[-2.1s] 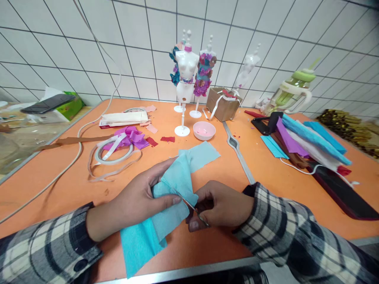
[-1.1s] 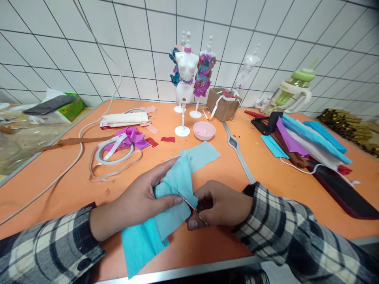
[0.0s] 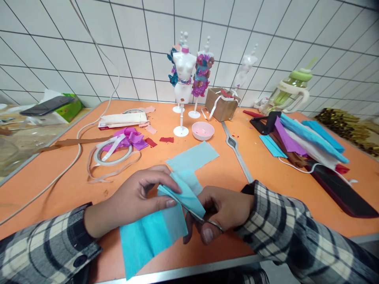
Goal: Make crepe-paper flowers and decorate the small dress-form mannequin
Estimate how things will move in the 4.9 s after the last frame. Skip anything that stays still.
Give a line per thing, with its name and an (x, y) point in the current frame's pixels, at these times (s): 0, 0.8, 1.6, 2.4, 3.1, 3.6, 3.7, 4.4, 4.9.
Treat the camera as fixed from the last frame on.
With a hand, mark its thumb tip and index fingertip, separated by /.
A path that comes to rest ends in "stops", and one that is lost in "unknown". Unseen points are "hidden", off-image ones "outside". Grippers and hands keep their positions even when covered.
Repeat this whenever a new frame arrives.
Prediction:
small metal scissors: (198, 217) (202, 220) (198, 225) (194, 224) (192, 224) (191, 224) (191, 225) (191, 215) (192, 219)
long folded blue crepe paper strip: (153, 230) (161, 232) (161, 235) (161, 234) (163, 235) (162, 236) (163, 237) (162, 230) (159, 231)
short blue crepe paper piece: (187, 189) (185, 200) (185, 188) (184, 187) (185, 187) (185, 187) (185, 188) (183, 188) (181, 188)
left hand: (177, 201)/(179, 195) (177, 206)/(188, 202) (182, 220)/(183, 215) (179, 214)/(181, 211) (180, 218)/(180, 215) (182, 222)/(181, 218) (182, 223)/(180, 219) (179, 209)/(188, 192) (179, 207)/(178, 206)
right hand: (211, 262)/(189, 246) (230, 269)/(192, 217) (225, 271)/(195, 216) (213, 266)/(187, 217) (211, 270)/(189, 216) (210, 273)/(187, 217) (210, 274)/(187, 217) (201, 259)/(189, 209) (207, 265)/(191, 212)

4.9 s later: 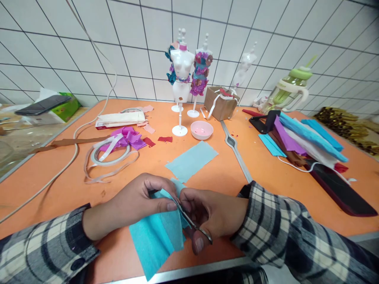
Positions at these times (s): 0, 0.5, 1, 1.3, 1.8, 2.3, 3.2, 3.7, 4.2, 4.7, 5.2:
small metal scissors: (190, 220) (190, 221) (189, 221) (189, 223) (188, 223) (187, 223) (185, 224) (185, 226) (186, 225) (186, 226) (191, 190)
long folded blue crepe paper strip: (157, 233) (157, 235) (157, 236) (157, 237) (157, 239) (158, 241) (158, 241) (159, 243) (159, 245) (159, 245) (156, 235)
short blue crepe paper piece: (179, 189) (180, 189) (180, 189) (180, 189) (181, 189) (181, 189) (181, 188) (181, 189) (182, 189) (182, 189) (187, 203)
left hand: (177, 208)/(177, 207) (178, 212)/(178, 211) (178, 214)/(178, 212) (179, 216)/(179, 213) (180, 220)/(179, 217) (180, 223)/(178, 220) (181, 229)/(182, 224) (182, 231)/(183, 226) (184, 232)/(185, 228) (184, 231)/(185, 229) (171, 217)/(183, 216)
right hand: (205, 267)/(189, 212) (204, 267)/(188, 212) (203, 271)/(188, 213) (203, 272)/(189, 214) (203, 272)/(188, 218) (201, 272)/(189, 217) (200, 274)/(186, 218) (199, 275)/(187, 218) (202, 275)/(187, 219) (200, 274)/(189, 218) (184, 207)/(183, 192)

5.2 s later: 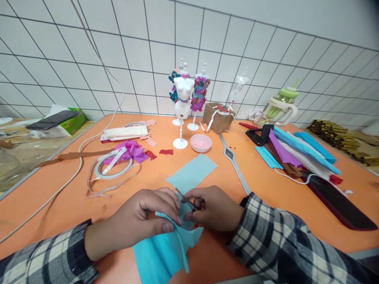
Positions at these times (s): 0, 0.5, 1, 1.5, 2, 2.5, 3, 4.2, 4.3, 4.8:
small metal scissors: (192, 204) (200, 192) (211, 161) (204, 172) (208, 168) (223, 170) (230, 156) (222, 159) (227, 157) (211, 215)
long folded blue crepe paper strip: (160, 250) (157, 242) (160, 234) (160, 238) (163, 236) (185, 220) (185, 210) (183, 214) (181, 209) (175, 199)
short blue crepe paper piece: (188, 217) (187, 198) (193, 175) (190, 183) (194, 177) (198, 165) stops
left hand: (174, 232)/(185, 230) (173, 207)/(182, 203) (174, 194)/(181, 193) (176, 208)/(178, 212) (176, 202)/(181, 186) (186, 221)/(189, 204) (170, 212)/(187, 205) (182, 203)/(179, 213) (180, 200)/(181, 203) (174, 193)/(181, 185)
right hand: (185, 221)/(184, 206) (195, 198)/(196, 198) (209, 163)/(209, 163) (203, 179)/(202, 170) (197, 178)/(200, 172) (200, 182)/(213, 177) (212, 165)/(223, 162) (214, 163)/(217, 160) (214, 159)/(217, 154) (217, 239)/(198, 240)

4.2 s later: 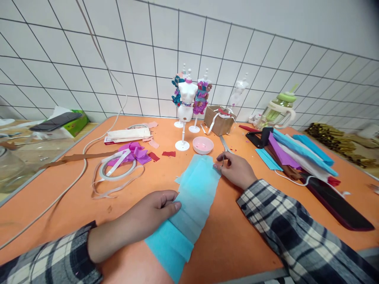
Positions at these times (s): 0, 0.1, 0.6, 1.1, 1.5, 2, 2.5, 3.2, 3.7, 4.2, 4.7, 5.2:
small metal scissors: (223, 161) (228, 159) (215, 216) (214, 218) (214, 225) (207, 238) (207, 232) (209, 240) (210, 241) (209, 243) (207, 242) (204, 241)
long folded blue crepe paper strip: (187, 215) (186, 210) (180, 200) (182, 204) (185, 208) (179, 221) (177, 216) (180, 214) (175, 231) (170, 241) stops
left hand: (186, 204)/(182, 214) (185, 201)/(185, 204) (179, 194)/(185, 186) (182, 201)/(187, 189) (178, 213)/(178, 164) (180, 222)/(188, 199) (182, 211)/(174, 213) (181, 221)/(181, 204) (182, 230)/(179, 224) (184, 234)/(189, 227) (183, 233)/(189, 227) (185, 229)/(190, 225)
right hand: (216, 165)/(218, 162) (216, 161)/(218, 156) (222, 238)/(202, 240) (220, 255)/(201, 238) (229, 269)/(207, 256) (217, 275)/(193, 272) (218, 266)/(192, 265) outside/(201, 276) (225, 278)/(201, 282) (224, 282)/outside (219, 278)/(206, 277) outside/(204, 276)

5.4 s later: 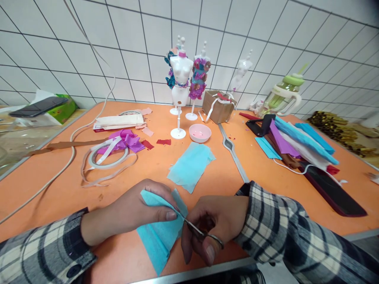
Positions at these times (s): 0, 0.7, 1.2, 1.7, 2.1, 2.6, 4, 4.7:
long folded blue crepe paper strip: (160, 230) (160, 233) (159, 235) (160, 238) (159, 239) (161, 234) (162, 235) (163, 240)
left hand: (178, 219)/(180, 215) (179, 220)/(179, 219) (180, 224)/(181, 221) (180, 229)/(182, 225) (179, 231)/(182, 227) (178, 218)/(182, 217) (180, 218)/(179, 216) (180, 228)/(180, 224)
right hand: (216, 281)/(189, 260) (212, 279)/(190, 261) (210, 279)/(192, 263) (209, 278)/(191, 265) outside/(194, 268) (210, 281)/(193, 262) outside/(189, 267) outside/(192, 264)

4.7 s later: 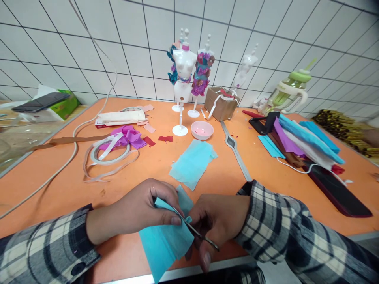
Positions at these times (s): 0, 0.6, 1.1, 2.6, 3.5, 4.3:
small metal scissors: (194, 230) (196, 224) (196, 227) (199, 228) (199, 223) (194, 220)
long folded blue crepe paper strip: (165, 237) (167, 225) (168, 232) (173, 233) (169, 224) (166, 219)
left hand: (182, 225)/(182, 221) (179, 204)/(180, 200) (182, 213)/(181, 212) (180, 208)/(183, 208) (180, 214)/(180, 208) (175, 189)/(180, 198)
right hand: outside/(193, 260) (197, 262)/(178, 248) (207, 276)/(193, 252) (209, 277)/(185, 257) (202, 273)/(194, 243) (200, 268)/(183, 250)

